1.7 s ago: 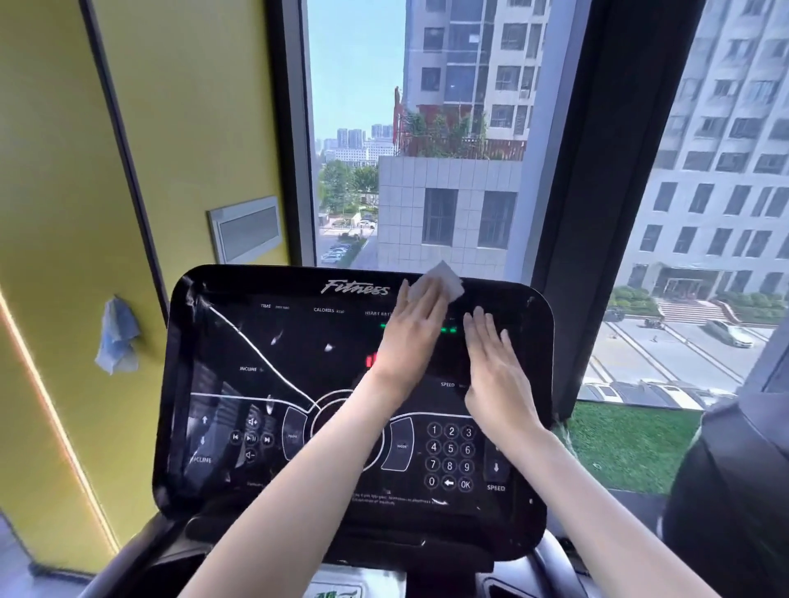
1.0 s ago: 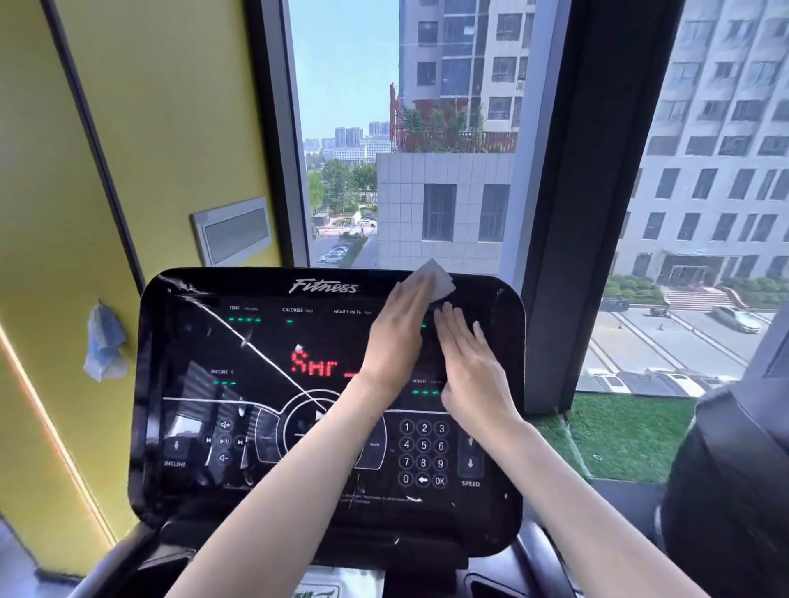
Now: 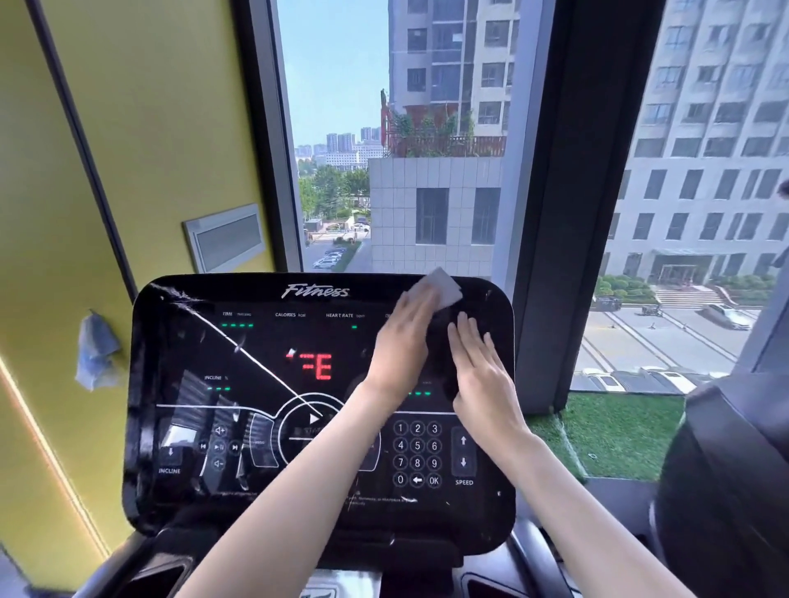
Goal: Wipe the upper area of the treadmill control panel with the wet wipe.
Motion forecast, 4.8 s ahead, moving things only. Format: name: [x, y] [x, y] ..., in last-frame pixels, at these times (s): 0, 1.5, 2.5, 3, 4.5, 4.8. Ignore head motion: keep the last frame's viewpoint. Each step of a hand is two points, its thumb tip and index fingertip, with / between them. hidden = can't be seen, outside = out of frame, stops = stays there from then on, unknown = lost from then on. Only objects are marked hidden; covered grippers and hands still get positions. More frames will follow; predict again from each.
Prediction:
white wet wipe: [440, 290] [529, 309] [527, 375] [515, 339] [524, 367] [529, 400]
left hand: [405, 327]/[429, 290] [488, 327]/[517, 303] [469, 379]/[515, 370] [458, 345]/[504, 331] [471, 383]/[508, 366] [483, 404]/[518, 393]
right hand: [475, 394]/[456, 328] [510, 386]/[499, 329] [528, 458]/[508, 403] [527, 459]/[506, 399] [525, 491]/[506, 437] [519, 498]/[504, 436]

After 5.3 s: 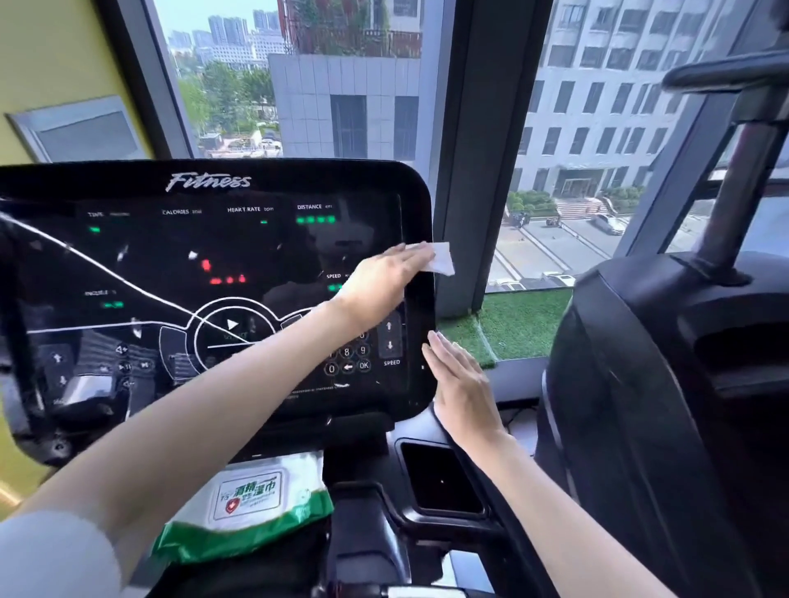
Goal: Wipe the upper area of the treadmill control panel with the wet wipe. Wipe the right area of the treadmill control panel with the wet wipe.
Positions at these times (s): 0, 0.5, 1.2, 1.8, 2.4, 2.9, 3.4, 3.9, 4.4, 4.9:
white wet wipe: [438, 258] [436, 311] [439, 313] [450, 352] [446, 289] [434, 226] [440, 364] [449, 350] [441, 400] [436, 393]
left hand: [383, 276]/[425, 249] [386, 328]/[423, 312] [404, 324]/[426, 312] [419, 336]/[455, 325] [446, 288]/[447, 287] [410, 237]/[419, 235] [411, 382]/[431, 367] [410, 370]/[429, 360] [400, 427]/[423, 409] [393, 412]/[415, 403]
right hand: [448, 378]/[428, 348] [445, 388]/[428, 366] [437, 421]/[426, 415] [475, 364]/[463, 357] [443, 287]/[444, 288] [445, 340]/[443, 309] [455, 375]/[450, 341] [459, 386]/[453, 361] [454, 401]/[450, 365] [462, 402]/[453, 368]

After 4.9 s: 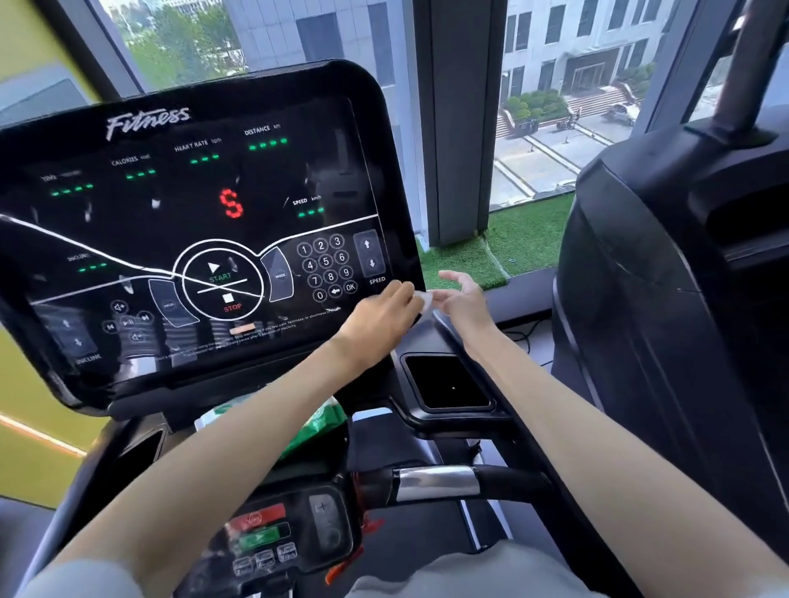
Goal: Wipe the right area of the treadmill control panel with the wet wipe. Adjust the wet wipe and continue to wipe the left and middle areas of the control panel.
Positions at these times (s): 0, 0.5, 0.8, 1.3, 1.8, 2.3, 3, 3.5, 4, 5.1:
white wet wipe: [423, 301] [418, 315] [417, 287] [232, 332] [72, 299] outside outside [35, 186] [16, 170] [37, 183]
left hand: [385, 326]/[404, 314] [412, 304]/[413, 302] [412, 287]/[413, 284] [220, 334]/[222, 321] [97, 304]/[106, 305] outside outside [23, 186]/[34, 189] [10, 174]/[23, 171] [26, 186]/[40, 183]
right hand: [452, 307]/[441, 277] [455, 301]/[434, 281] [435, 299]/[425, 279] [238, 331]/[241, 328] [90, 316]/[95, 320] [159, 267]/[126, 228] [184, 272]/[144, 226] [179, 263]/[138, 225] [181, 258]/[125, 218] [222, 236]/[194, 200]

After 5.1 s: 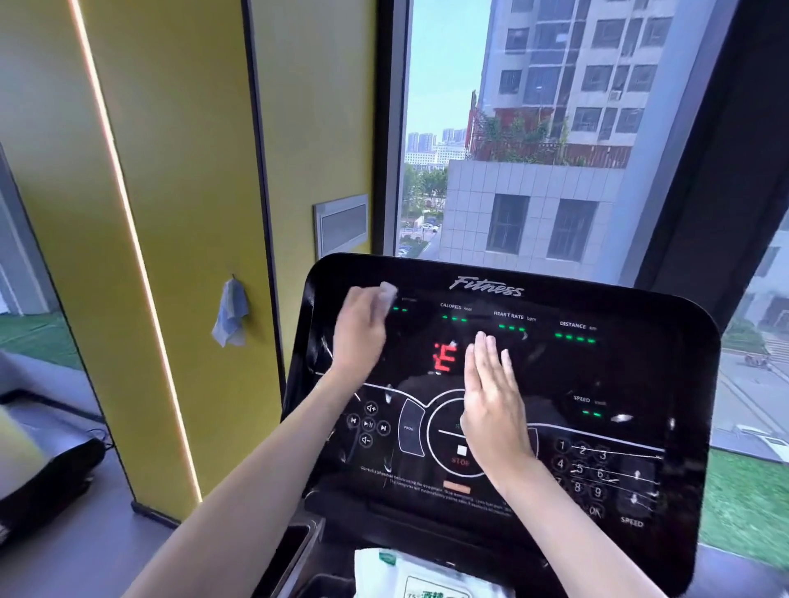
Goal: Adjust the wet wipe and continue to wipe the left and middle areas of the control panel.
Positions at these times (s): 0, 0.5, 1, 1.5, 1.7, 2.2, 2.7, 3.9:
white wet wipe: [385, 298] [425, 333] [367, 320] [361, 347] [330, 337] [350, 343] [425, 365] [434, 291]
left hand: [379, 299]/[385, 298] [418, 336]/[419, 335] [356, 326]/[363, 320] [353, 352]/[356, 348] [327, 339]/[331, 340] [344, 346]/[347, 346] [416, 374]/[418, 370] [425, 301]/[433, 296]
right hand: [496, 397]/[481, 354] [495, 392]/[482, 351] [434, 412]/[418, 369] [446, 424]/[420, 372] [447, 422]/[420, 373] [446, 417]/[421, 371] [490, 429]/[490, 379] [510, 441]/[488, 377]

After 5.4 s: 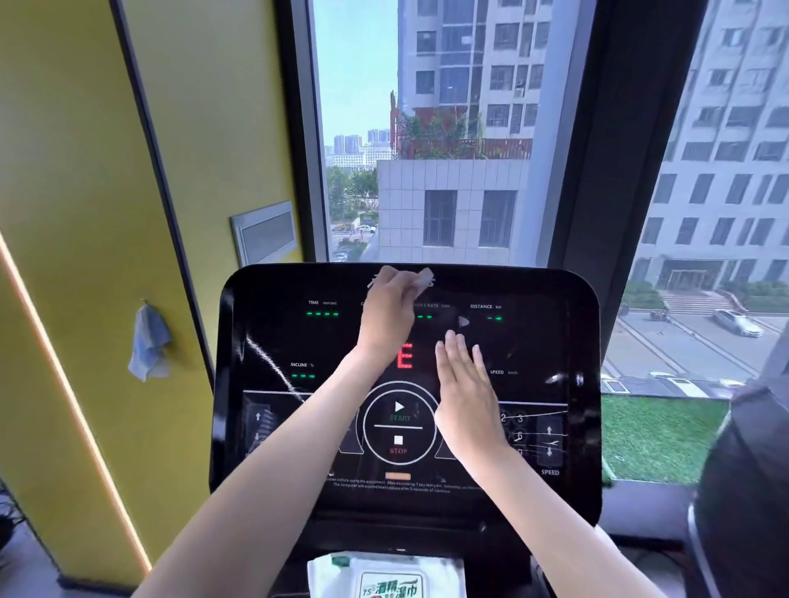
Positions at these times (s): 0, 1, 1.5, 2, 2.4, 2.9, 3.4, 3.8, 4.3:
white wet wipe: [422, 280] [361, 311] [367, 338] [401, 338] [457, 383] [444, 366] [445, 351] [464, 367] [449, 317]
left hand: [410, 286]/[417, 281] [353, 320]/[359, 315] [358, 344]/[365, 339] [394, 348]/[396, 340] [442, 386]/[450, 379] [431, 368]/[437, 362] [427, 359]/[439, 351] [449, 367]/[460, 364] [440, 326]/[448, 319]
right hand: [459, 407]/[448, 349] [450, 398]/[447, 348] [457, 404]/[447, 347] [471, 411]/[455, 347] [489, 426]/[480, 370] [500, 427]/[481, 369] [504, 431]/[484, 364] [505, 426]/[485, 360] [531, 417]/[529, 353]

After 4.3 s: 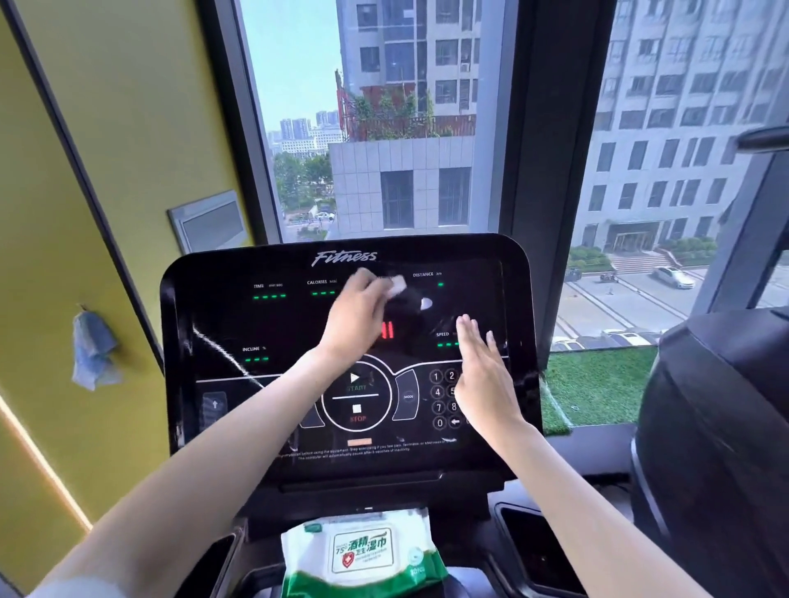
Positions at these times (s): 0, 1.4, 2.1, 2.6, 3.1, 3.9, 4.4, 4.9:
white wet wipe: [393, 287] [473, 310] [502, 319] [479, 293] [453, 325] [398, 330] [378, 328] [425, 329]
left hand: [386, 297]/[393, 290] [455, 310]/[463, 310] [480, 316]/[495, 314] [459, 298]/[473, 295] [429, 337]/[451, 328] [381, 343]/[395, 333] [379, 352]/[383, 339] [423, 349]/[428, 338]
right hand: [476, 371]/[469, 313] [488, 369]/[486, 314] [491, 382]/[484, 324] [497, 397]/[491, 347] [491, 404]/[486, 353] [481, 413]/[477, 352] [485, 415]/[480, 356] [497, 408]/[490, 354]

